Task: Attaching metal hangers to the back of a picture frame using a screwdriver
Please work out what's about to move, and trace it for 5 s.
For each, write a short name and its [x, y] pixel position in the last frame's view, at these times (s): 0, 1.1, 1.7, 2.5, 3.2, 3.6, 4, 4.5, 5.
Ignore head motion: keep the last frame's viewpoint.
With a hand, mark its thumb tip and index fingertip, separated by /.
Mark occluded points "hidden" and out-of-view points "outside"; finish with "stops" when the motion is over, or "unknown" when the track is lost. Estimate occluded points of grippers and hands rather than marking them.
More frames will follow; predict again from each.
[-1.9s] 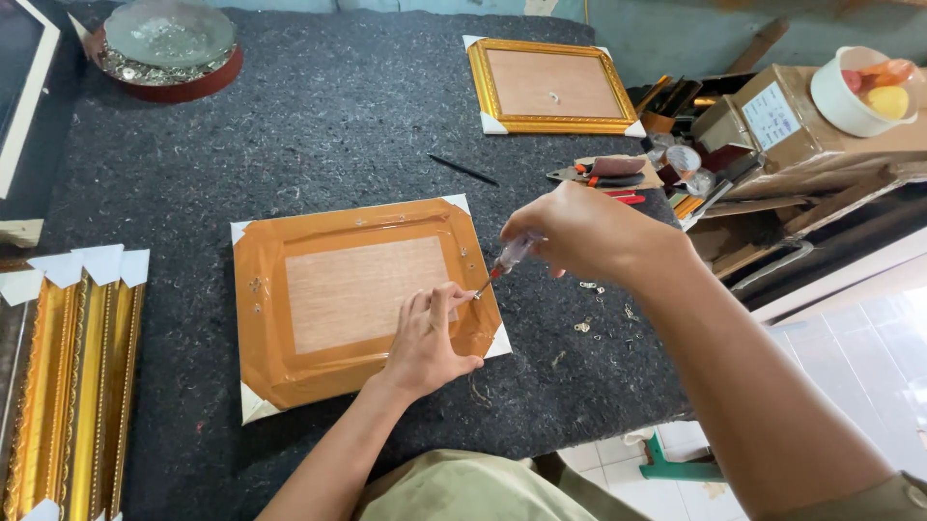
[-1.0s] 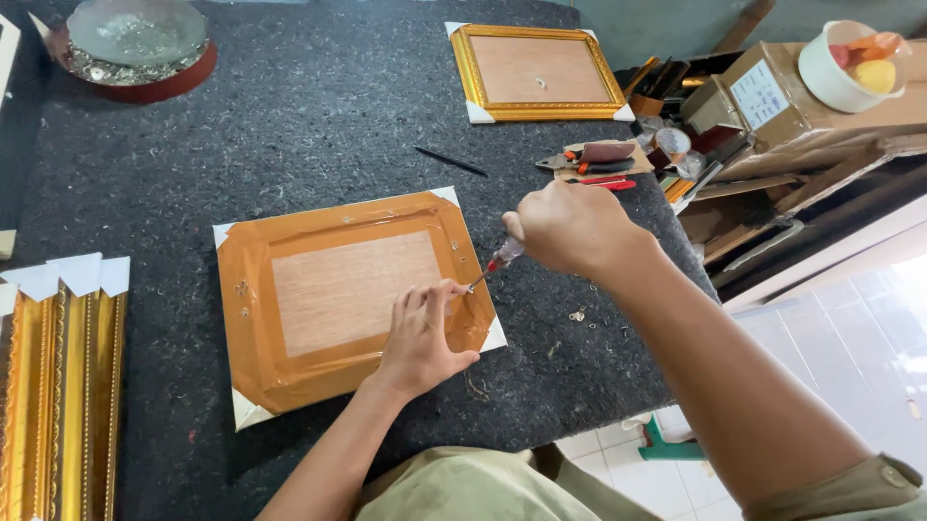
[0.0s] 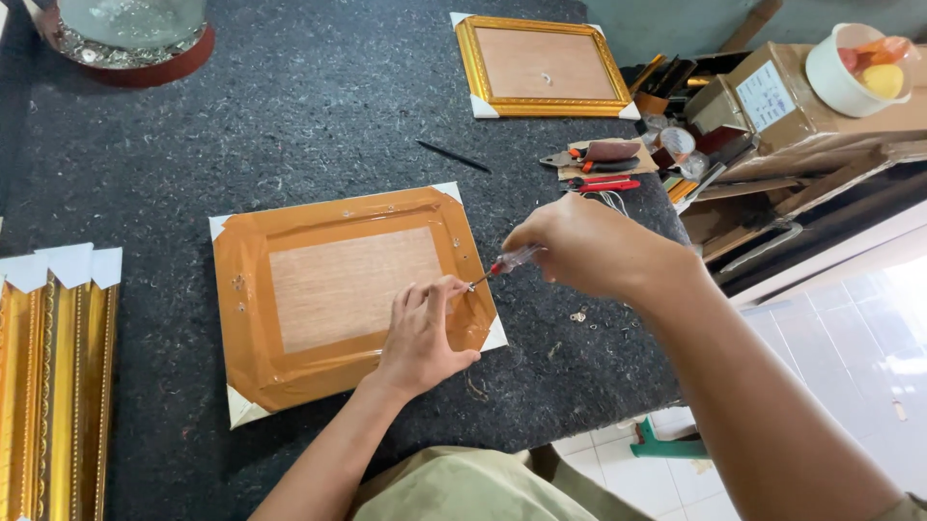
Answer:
right hand: [550, 261]/[511, 259] [521, 249]/[525, 233] [515, 238]/[521, 240] [533, 261]/[514, 245] [521, 269]/[514, 234] [511, 243]/[514, 253] [548, 267]/[513, 258] [531, 254]/[520, 230] [506, 242]/[537, 269]

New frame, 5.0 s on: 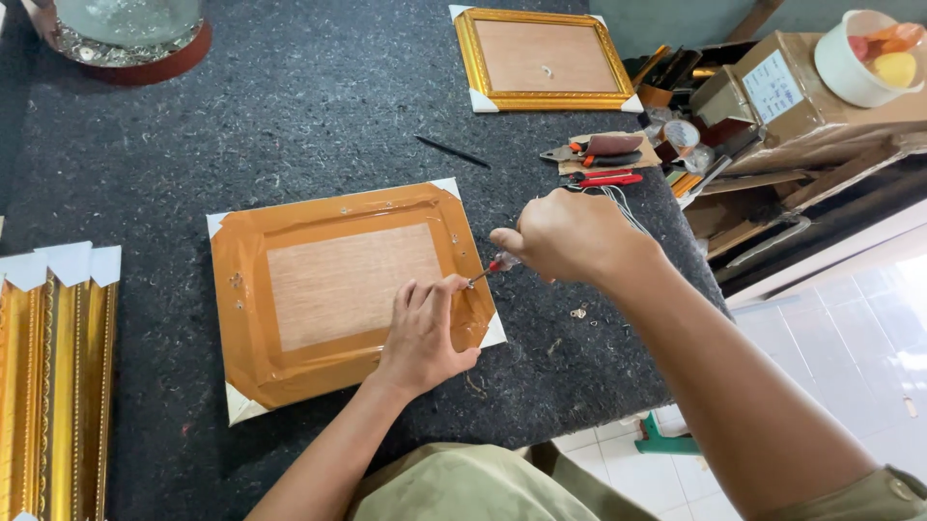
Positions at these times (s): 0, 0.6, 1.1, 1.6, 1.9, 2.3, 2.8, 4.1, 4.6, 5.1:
right hand: [503, 239]/[535, 265] [514, 233]/[528, 250] [518, 256]/[510, 258] [538, 259]/[511, 262] [510, 237]/[526, 252] [529, 253]/[505, 255] [553, 260]/[510, 232] [539, 261]/[504, 236] [523, 236]/[533, 253] [506, 245]/[504, 249]

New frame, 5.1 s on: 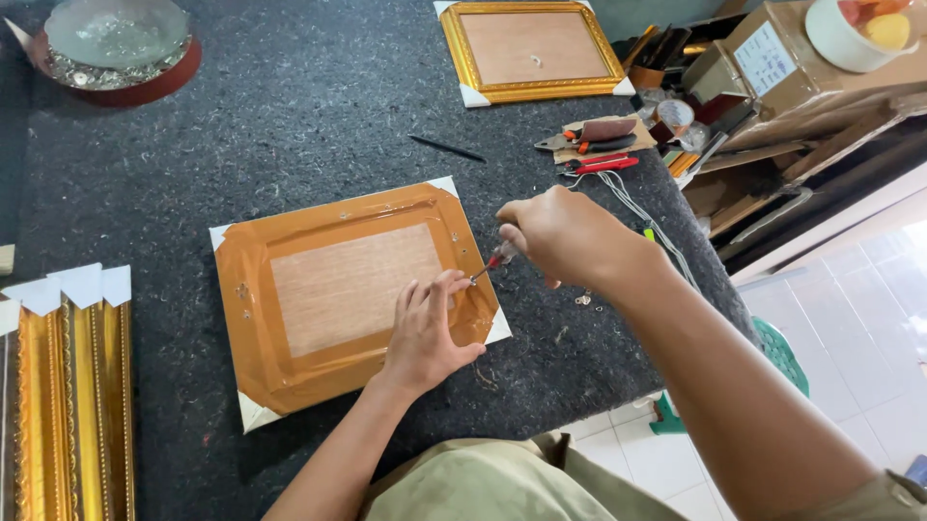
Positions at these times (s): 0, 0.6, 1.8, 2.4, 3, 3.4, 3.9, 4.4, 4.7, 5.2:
right hand: [507, 237]/[505, 242] [516, 246]/[505, 253] [535, 241]/[505, 248] [521, 245]/[510, 240] [487, 237]/[526, 237] [504, 251]/[496, 261] [536, 247]/[505, 249] [517, 247]/[516, 231] [503, 250]/[493, 254] [537, 250]/[507, 254]

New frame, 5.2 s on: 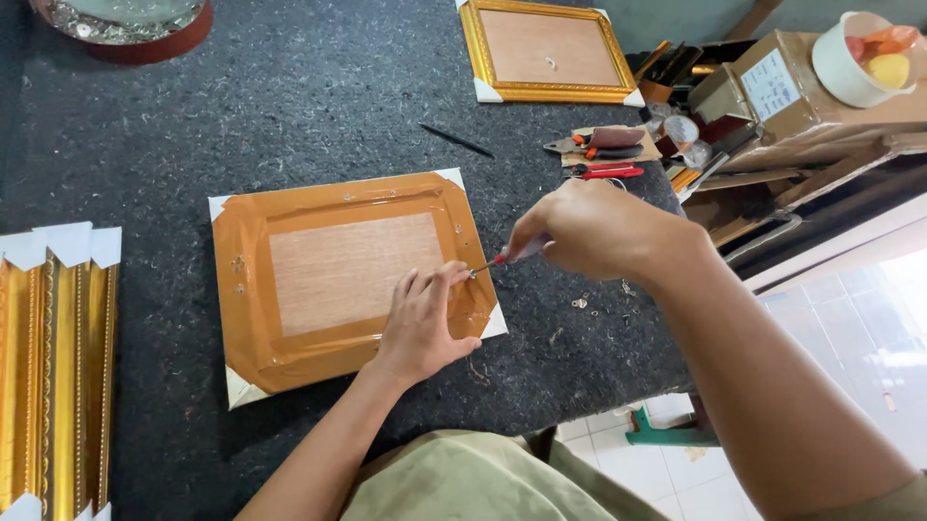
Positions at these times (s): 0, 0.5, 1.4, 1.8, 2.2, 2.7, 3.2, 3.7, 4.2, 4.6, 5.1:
right hand: [546, 247]/[515, 249] [512, 246]/[524, 242] [522, 245]/[490, 253] [524, 234]/[551, 242] [512, 241]/[510, 254] [530, 240]/[502, 247] [523, 241]/[526, 237] [507, 227]/[528, 251] [513, 241]/[525, 266] [542, 249]/[498, 227] [519, 225]/[558, 258]

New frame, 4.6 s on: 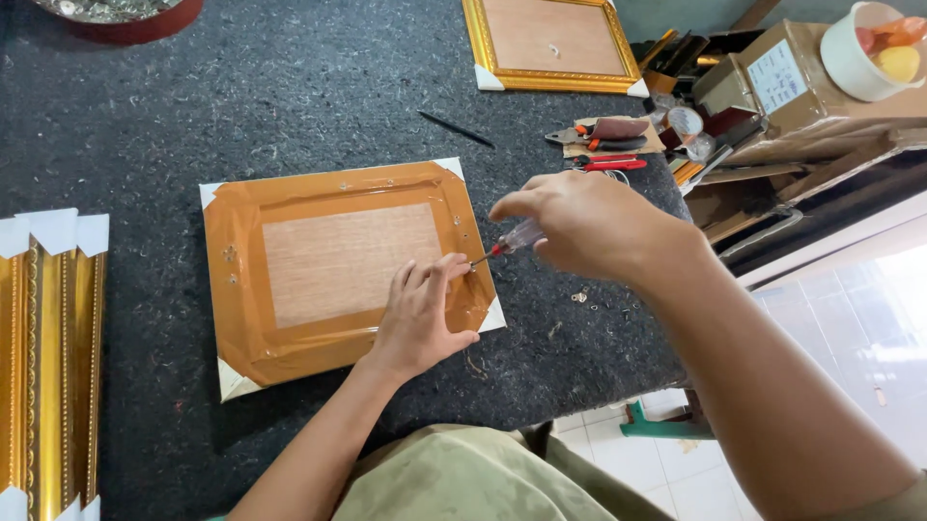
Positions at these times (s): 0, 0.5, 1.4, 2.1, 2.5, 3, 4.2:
right hand: [546, 242]/[501, 219] [522, 216]/[562, 252] [549, 241]/[517, 246] [534, 232]/[510, 244] [531, 241]/[530, 217] [513, 224]/[527, 239] [516, 205]/[536, 227]

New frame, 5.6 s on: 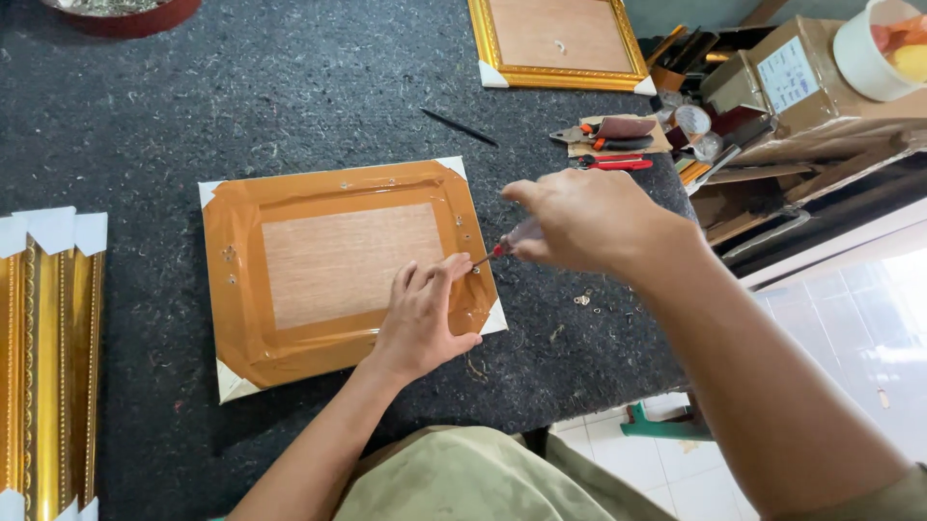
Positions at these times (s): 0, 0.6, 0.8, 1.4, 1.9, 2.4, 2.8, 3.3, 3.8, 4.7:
screwdriver with clear and red handle: [508, 243] [511, 247] [504, 245] [506, 251] [513, 248] [501, 253] [504, 244] [517, 245] [529, 240] [521, 242]
left hand: [473, 344]/[465, 258] [470, 344]/[464, 258] [472, 343]/[465, 258] [474, 343]/[466, 256] [471, 342]/[467, 257] [473, 344]/[468, 258] [472, 344]/[464, 255] [475, 346]/[467, 259] [486, 342]/[473, 261] [504, 353]/[477, 263]
right hand: [522, 250]/[518, 210] [527, 243]/[543, 226] [529, 239]/[504, 247] [527, 244]/[510, 252] [558, 257]/[519, 230] [497, 234]/[540, 249] [532, 235]/[523, 244] [556, 242]/[529, 238] [560, 240]/[536, 235] [529, 207]/[545, 226]

